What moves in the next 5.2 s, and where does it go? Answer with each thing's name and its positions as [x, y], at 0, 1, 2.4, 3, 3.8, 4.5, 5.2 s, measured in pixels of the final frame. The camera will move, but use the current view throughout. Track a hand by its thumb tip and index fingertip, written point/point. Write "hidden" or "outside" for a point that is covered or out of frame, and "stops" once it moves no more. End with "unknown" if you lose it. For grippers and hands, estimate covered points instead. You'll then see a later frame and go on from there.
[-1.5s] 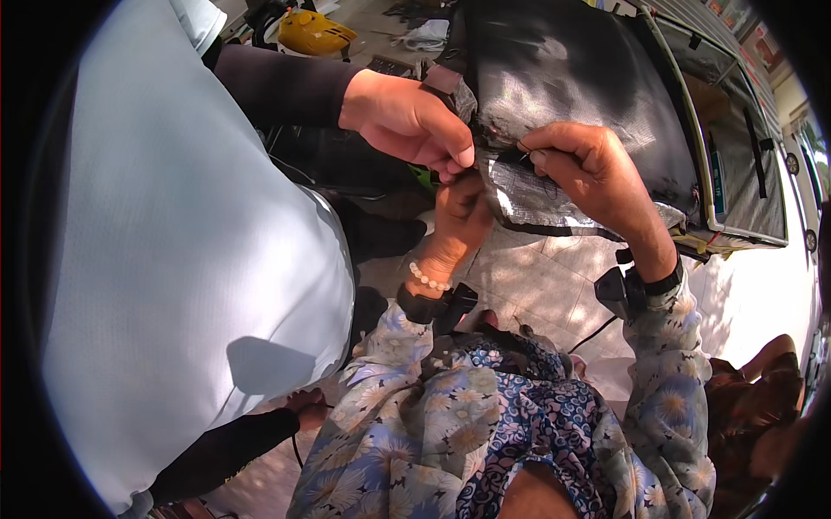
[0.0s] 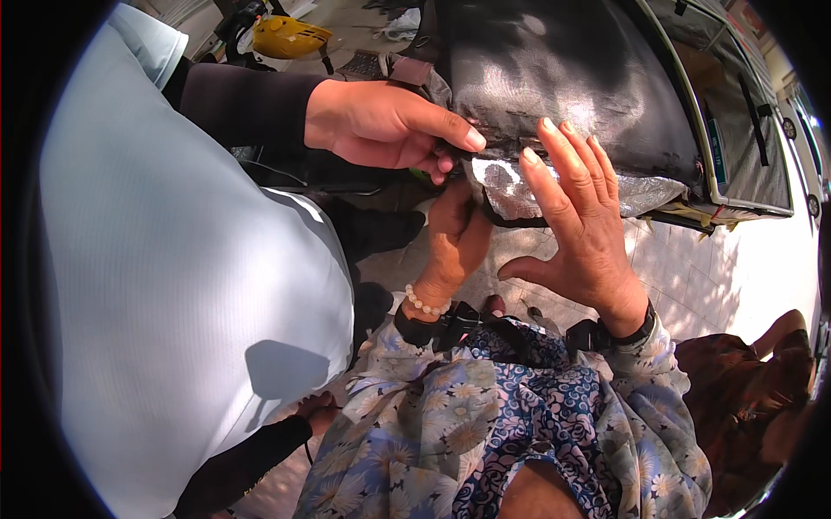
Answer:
metal sewing awl with ring handle: hidden [488, 149] [467, 249] [498, 257] [471, 217] [443, 340] [457, 369]
foil-lined flap of black delivery bag: [552, 192] [521, 132] [534, 126] [545, 128] [550, 149] [567, 178] [630, 248]
thin dark sewing thread: hidden hidden [486, 184] [482, 190] [475, 159] [503, 145] [555, 119]
left hand: [495, 198]/[493, 171] [491, 198]/[490, 158] [487, 216]/[471, 205] [530, 240]/[530, 233] [502, 189]/[500, 186] [471, 329]/[468, 332] [461, 340]/[461, 344]
right hand: [520, 264]/[521, 158] [509, 140]/[517, 105] [521, 130]/[511, 99] [532, 135]/[526, 102] [541, 160]/[534, 116] [536, 141]/[537, 127] [596, 97]/[580, 104]

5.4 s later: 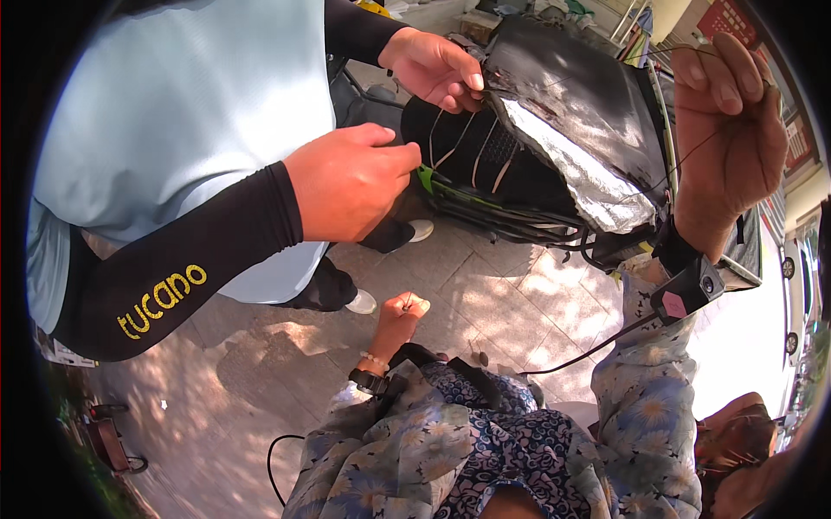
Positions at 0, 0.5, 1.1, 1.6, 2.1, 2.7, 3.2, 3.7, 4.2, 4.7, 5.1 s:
metal sewing awl with ring handle: [406, 306] [404, 327] [435, 233] [452, 191] [465, 189] [456, 200] [454, 226] [419, 232] [464, 234] [466, 192] [467, 158]
foil-lined flap of black delivery bag: [569, 162] [569, 162] [558, 174] [554, 176] [551, 176] [542, 176] [550, 180] [546, 172] [540, 140] [539, 147] [536, 147]
left hand: [426, 304]/[422, 312] [427, 329]/[430, 299] [431, 202]/[434, 188] [432, 154]/[440, 146] [457, 147]/[466, 146] [470, 162]/[456, 163] [456, 183]/[457, 190] [442, 234]/[436, 224] [455, 259]/[466, 233] [468, 175]/[479, 150] [465, 176]/[472, 144]
right hand: [782, 105]/[759, 88] [609, 257]/[610, 246] [516, 147]/[526, 130] [517, 135]/[518, 131] [507, 136]/[509, 135] [506, 138]/[505, 135] [493, 186]/[503, 129] [498, 144]/[493, 125] [506, 130]/[499, 118] [506, 135]/[497, 122] [505, 137]/[498, 126]

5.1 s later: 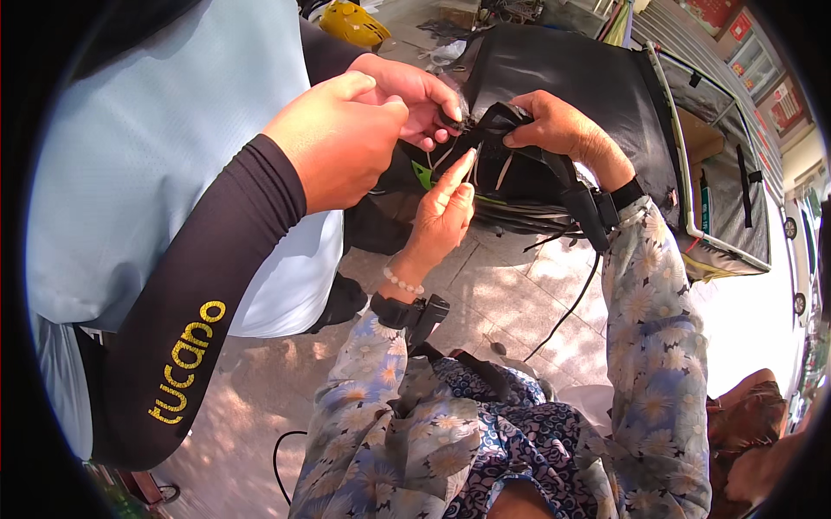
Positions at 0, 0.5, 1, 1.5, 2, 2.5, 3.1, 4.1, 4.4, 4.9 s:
metal sewing awl with ring handle: [474, 169] [469, 159] [460, 151] [465, 131] hidden hidden hidden hidden hidden hidden
foil-lined flap of black delivery bag: [545, 149] [542, 151] [547, 155] [574, 197] [572, 208] [571, 199] [550, 202] stops
left hand: [474, 190]/[478, 153] [313, 194]/[340, 185] [305, 174]/[345, 171] [302, 181]/[350, 185] [310, 206]/[356, 210] [302, 222]/[337, 210] [287, 215]/[320, 206] [273, 194]/[327, 187] [284, 193]/[336, 188] [291, 202]/[339, 190]
right hand: [512, 141]/[502, 128] [510, 143]/[496, 131] [515, 142]/[500, 126] [506, 171]/[501, 149] [512, 178]/[514, 157] [509, 182]/[507, 147] [533, 214]/[539, 171] [484, 231]/[493, 231] [500, 265]/[502, 259] [548, 149]/[542, 142]

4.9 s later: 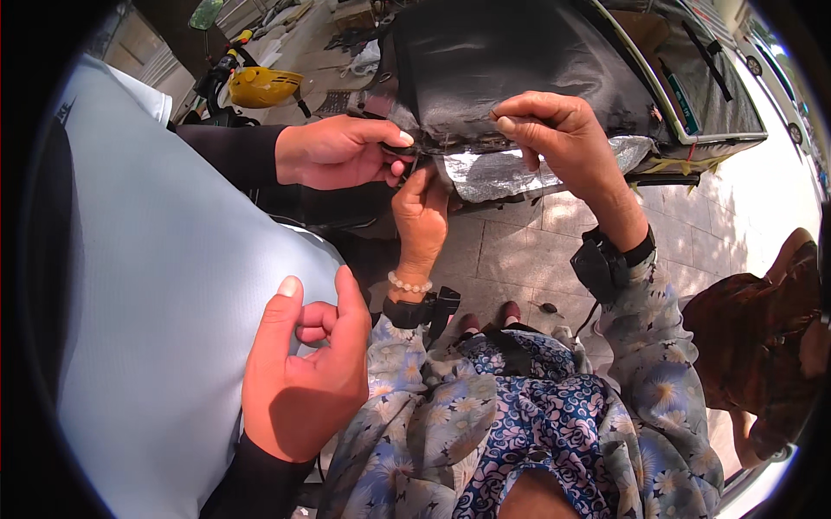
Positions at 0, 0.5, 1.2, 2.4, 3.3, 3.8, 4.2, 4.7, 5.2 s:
metal sewing awl with ring handle: hidden hidden hidden [462, 230] [442, 215] [433, 247] [435, 213] [439, 181] [431, 216]
foil-lined flap of black delivery bag: [532, 169] [532, 169] [532, 169] [546, 153] [550, 153] [536, 147] [539, 153] stops
thin dark sewing thread: hidden hidden hidden [456, 173] [438, 168] [431, 187] [435, 161] [437, 149] [436, 152]
left hand: [290, 303]/[324, 274] [310, 250]/[308, 230] [443, 176]/[445, 182] [455, 202]/[461, 163] [463, 195]/[441, 188] [450, 227]/[454, 225] [455, 200]/[449, 186] [454, 163]/[442, 146] [455, 192]/[455, 190]
right hand: [504, 124]/[495, 119] [452, 144]/[449, 138] [515, 208]/[485, 143] [464, 141]/[459, 105] [477, 146]/[474, 114] [477, 134]/[477, 110] [478, 142]/[475, 117] [479, 143]/[476, 118] [470, 134]/[466, 109]

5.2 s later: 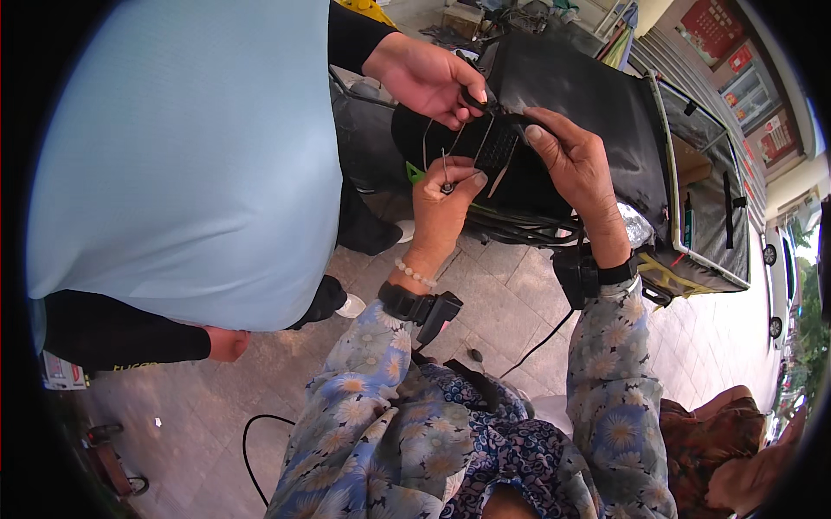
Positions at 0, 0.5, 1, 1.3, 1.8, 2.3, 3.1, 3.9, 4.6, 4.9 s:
metal sewing awl with ring handle: [447, 184] [373, 265] [390, 292] [400, 306] [485, 164] [465, 166] [443, 154] [448, 148] [437, 161] [409, 184]
thin dark sewing thread: [484, 136] [554, 91] [637, 149] [591, 126] [544, 108] [518, 99] [494, 128] [484, 125] [485, 130] [498, 125]
left hand: [479, 176]/[479, 175] [403, 253]/[407, 259] [493, 82]/[489, 88] [453, 234]/[461, 222] [488, 143]/[489, 116] [495, 153]/[501, 151] [473, 135]/[472, 132] [472, 135]/[465, 137] [444, 105]/[480, 149] [428, 174]/[432, 164]
right hand: [526, 132]/[532, 116] [536, 30]/[529, 70] [795, 160]/[734, 196] [545, 346]/[539, 323] [548, 174]/[541, 137] [547, 121]/[526, 103] [514, 121]/[506, 116] [498, 119]/[495, 123] [506, 127]/[496, 124] [516, 108]/[504, 115]

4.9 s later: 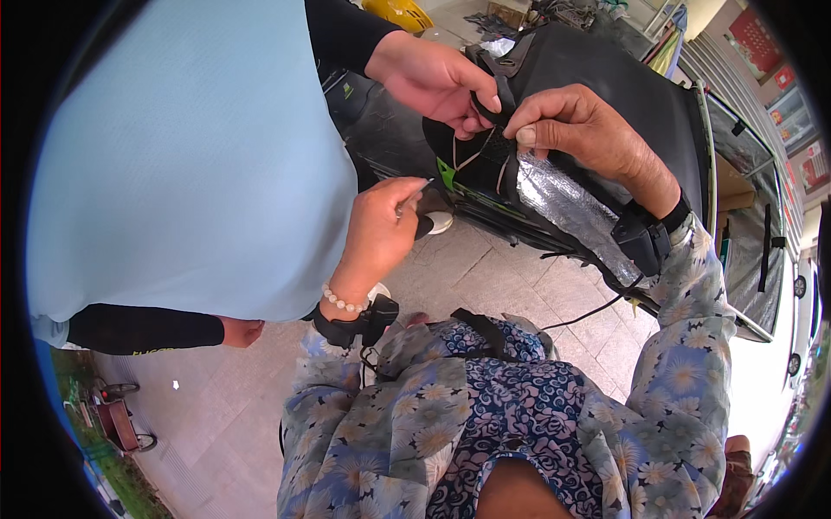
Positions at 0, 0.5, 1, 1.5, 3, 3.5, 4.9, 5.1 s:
metal sewing awl with ring handle: [405, 205] [473, 180] [497, 152] [468, 128] [480, 117] [474, 121] [507, 128] [489, 123]
thin dark sewing thread: [504, 145] [522, 121] [527, 120] [527, 121] [537, 111] [535, 115] [564, 127] [569, 116]
left hand: [426, 196]/[432, 184] [512, 143]/[500, 114] [524, 134]/[522, 112] [513, 125]/[512, 123] [530, 131]/[527, 121] [522, 113]/[521, 120] [551, 125]/[551, 127] [531, 117]/[532, 121]
right hand: [521, 130]/[509, 136] [535, 113]/[525, 120] [539, 113]/[535, 119] [541, 113]/[534, 117] [549, 106]/[543, 104] [549, 112]/[566, 113] [588, 135]/[579, 120] [621, 129]/[610, 118]

